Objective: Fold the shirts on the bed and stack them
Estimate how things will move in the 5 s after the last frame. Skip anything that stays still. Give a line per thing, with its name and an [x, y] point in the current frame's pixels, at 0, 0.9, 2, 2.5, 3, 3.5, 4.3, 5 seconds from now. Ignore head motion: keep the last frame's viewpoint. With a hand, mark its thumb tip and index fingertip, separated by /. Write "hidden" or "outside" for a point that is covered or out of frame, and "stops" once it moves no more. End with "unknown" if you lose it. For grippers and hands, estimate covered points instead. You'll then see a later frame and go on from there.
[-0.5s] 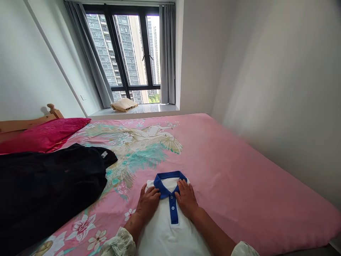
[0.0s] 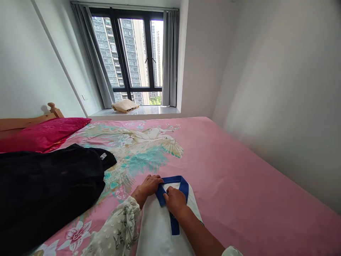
white polo shirt with blue collar: [170, 223] [175, 226] [175, 232] [175, 232] [174, 229] [173, 227] [174, 225] [173, 229]
left hand: [158, 183]/[163, 184] [164, 200]/[166, 190] [176, 234]/[180, 230] [165, 192]/[172, 195] [166, 199]/[165, 188] [147, 190]/[147, 188] [147, 187]/[148, 189] [153, 215]/[146, 201]
right hand: [167, 194]/[168, 193] [182, 192]/[179, 189] [173, 202]/[171, 197] [183, 199]/[177, 193] [183, 199]/[181, 186] [190, 186]/[188, 182] [182, 180]/[182, 181] [192, 213]/[196, 199]

